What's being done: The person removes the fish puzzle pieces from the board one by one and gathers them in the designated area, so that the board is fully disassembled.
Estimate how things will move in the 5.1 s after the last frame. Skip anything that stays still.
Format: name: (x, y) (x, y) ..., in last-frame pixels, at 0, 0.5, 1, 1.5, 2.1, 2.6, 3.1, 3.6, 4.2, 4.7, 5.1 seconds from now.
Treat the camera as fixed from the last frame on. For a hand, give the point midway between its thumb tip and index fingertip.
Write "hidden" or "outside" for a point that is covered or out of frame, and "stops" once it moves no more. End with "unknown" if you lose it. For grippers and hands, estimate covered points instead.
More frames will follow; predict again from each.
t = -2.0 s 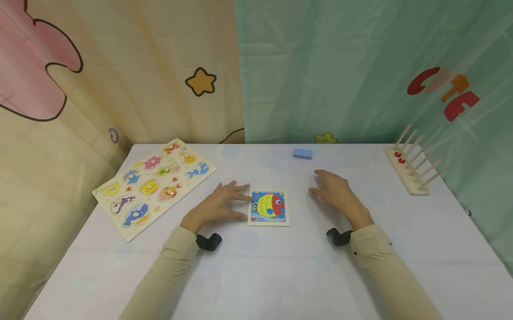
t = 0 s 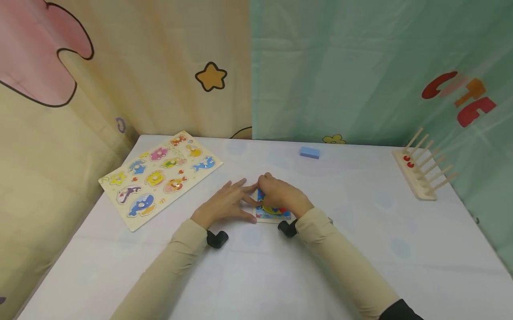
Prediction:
blue corner puzzle piece: (261, 194) (261, 193) (263, 192) (267, 190) (291, 194) (306, 195) stops
right hand: (258, 198) (261, 195) (260, 193) (260, 189) (288, 190) (304, 193) (303, 192) (303, 193) (303, 193) (290, 186) (271, 194)

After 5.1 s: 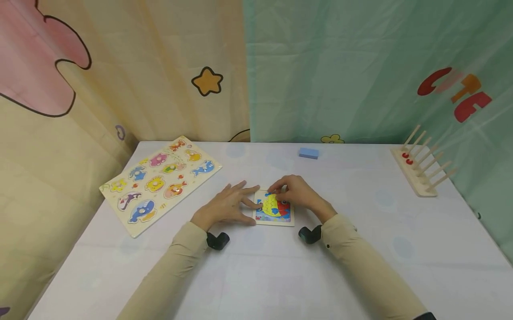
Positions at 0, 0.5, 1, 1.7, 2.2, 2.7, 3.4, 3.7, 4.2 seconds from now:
yellow and blue fish-back puzzle piece: (273, 196) (273, 196) (274, 195) (275, 194) (274, 194) (283, 195) (311, 197) (318, 198) (318, 198)
right hand: (271, 196) (270, 197) (270, 197) (271, 195) (271, 193) (282, 192) (311, 193) (319, 194) (320, 194)

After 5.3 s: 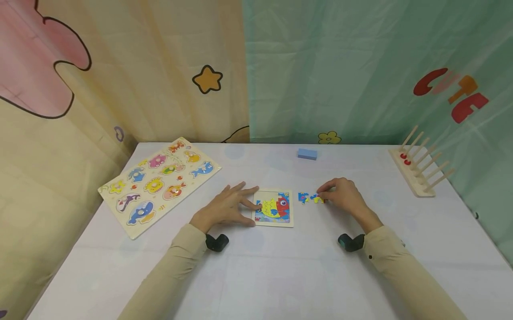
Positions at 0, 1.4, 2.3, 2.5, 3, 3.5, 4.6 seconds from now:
blue and red fish-eye puzzle piece: (284, 197) (284, 197) (282, 200) (283, 199) (284, 198) (284, 195) (322, 199)
right hand: (319, 196) (285, 190) (279, 193) (278, 191) (280, 192) (281, 194) (320, 193)

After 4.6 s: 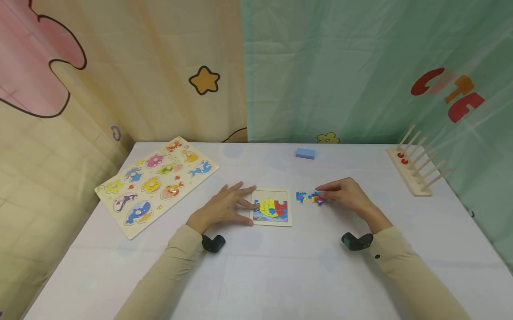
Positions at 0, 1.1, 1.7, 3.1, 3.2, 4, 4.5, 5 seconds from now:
blue and red fish-eye puzzle piece: (320, 198) (330, 198) hidden (332, 199) stops
right hand: (318, 193) (331, 196) (317, 192) (261, 207) stops

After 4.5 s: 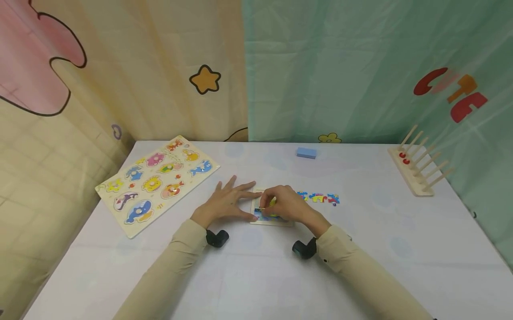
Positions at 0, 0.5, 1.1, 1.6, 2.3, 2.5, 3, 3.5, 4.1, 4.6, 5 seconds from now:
blue and yellow fish-tail puzzle piece: (262, 206) (261, 207) (271, 199) (299, 204) (303, 207) stops
right hand: (260, 212) (260, 208) (273, 195) (300, 200) (305, 206) (305, 206) (304, 204) (287, 202) (271, 205) stops

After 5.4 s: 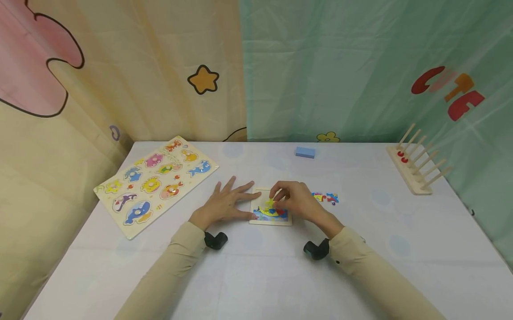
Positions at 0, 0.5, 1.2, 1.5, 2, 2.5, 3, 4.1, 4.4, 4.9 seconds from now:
yellow fish-body puzzle piece: (271, 204) (272, 203) (307, 205) (316, 207) (317, 207) (317, 209) (317, 209) hidden hidden hidden
right hand: (269, 203) (271, 201) (307, 202) (317, 203) (321, 207) (321, 207) (318, 202) (284, 208) stops

